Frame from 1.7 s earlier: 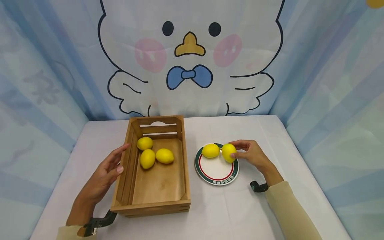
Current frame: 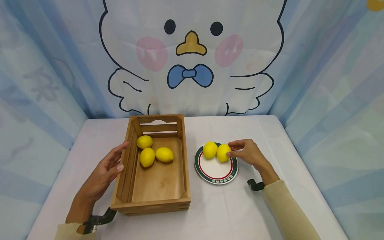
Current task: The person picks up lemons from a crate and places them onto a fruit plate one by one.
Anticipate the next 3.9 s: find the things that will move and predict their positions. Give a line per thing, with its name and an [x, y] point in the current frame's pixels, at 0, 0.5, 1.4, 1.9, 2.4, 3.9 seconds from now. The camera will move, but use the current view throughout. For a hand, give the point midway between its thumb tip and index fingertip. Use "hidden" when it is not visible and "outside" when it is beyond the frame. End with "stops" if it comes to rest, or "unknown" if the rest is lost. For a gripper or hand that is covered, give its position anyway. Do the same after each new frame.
right hand: [228, 149] [229, 143] [220, 133] [211, 131] [199, 131] [162, 142]

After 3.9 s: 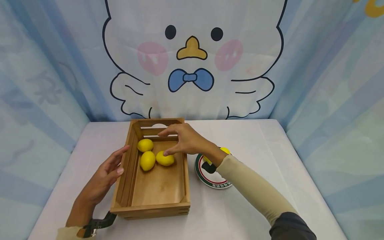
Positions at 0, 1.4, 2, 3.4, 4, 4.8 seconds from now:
yellow lemon: [165, 159] [165, 159] [165, 158] [166, 159] [169, 159] [165, 177]
right hand: [163, 145] [158, 155] [160, 157] [165, 159] [167, 160] [164, 160]

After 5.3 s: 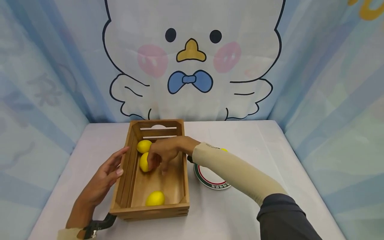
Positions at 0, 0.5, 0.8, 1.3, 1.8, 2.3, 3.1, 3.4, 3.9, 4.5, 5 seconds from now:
yellow lemon: [155, 199] [160, 188] [171, 178] [169, 177] [168, 180] [161, 184] [157, 183] [156, 183] [155, 185] [149, 176] [147, 157]
right hand: [159, 171] [154, 182] [161, 184] [169, 179] [168, 183] [160, 187] [155, 184] [155, 185] [154, 186] [151, 173] [150, 153]

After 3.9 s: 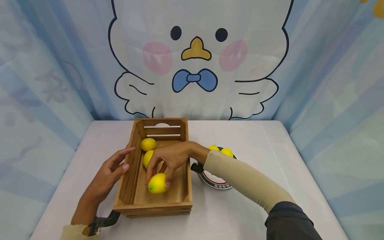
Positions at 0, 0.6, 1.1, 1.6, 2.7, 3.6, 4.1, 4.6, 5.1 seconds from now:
yellow lemon: [158, 183] [153, 174] [151, 155] [163, 133] [210, 132] [218, 157] [219, 167] stops
right hand: [158, 185] [154, 171] [154, 151] [166, 131] [211, 130] [219, 154] [219, 162] stops

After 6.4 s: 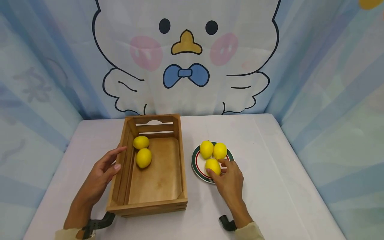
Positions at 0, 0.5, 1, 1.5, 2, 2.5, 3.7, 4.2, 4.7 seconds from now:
right hand: [215, 165] [215, 166] [217, 165] [215, 155] [207, 147] [196, 140] [169, 130] [159, 132] [152, 137]

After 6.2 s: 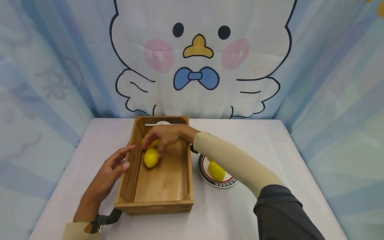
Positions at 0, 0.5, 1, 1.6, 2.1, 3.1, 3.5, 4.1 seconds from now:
yellow lemon: [151, 158] [150, 157] [159, 161] [163, 163] [168, 167] [160, 172] [159, 174] [157, 173]
yellow lemon: [149, 143] [149, 143] [146, 149] [150, 149] [155, 150] [161, 155] stops
right hand: [153, 152] [151, 156] [157, 158] [163, 163] [170, 167] [161, 171] [160, 173] [158, 173]

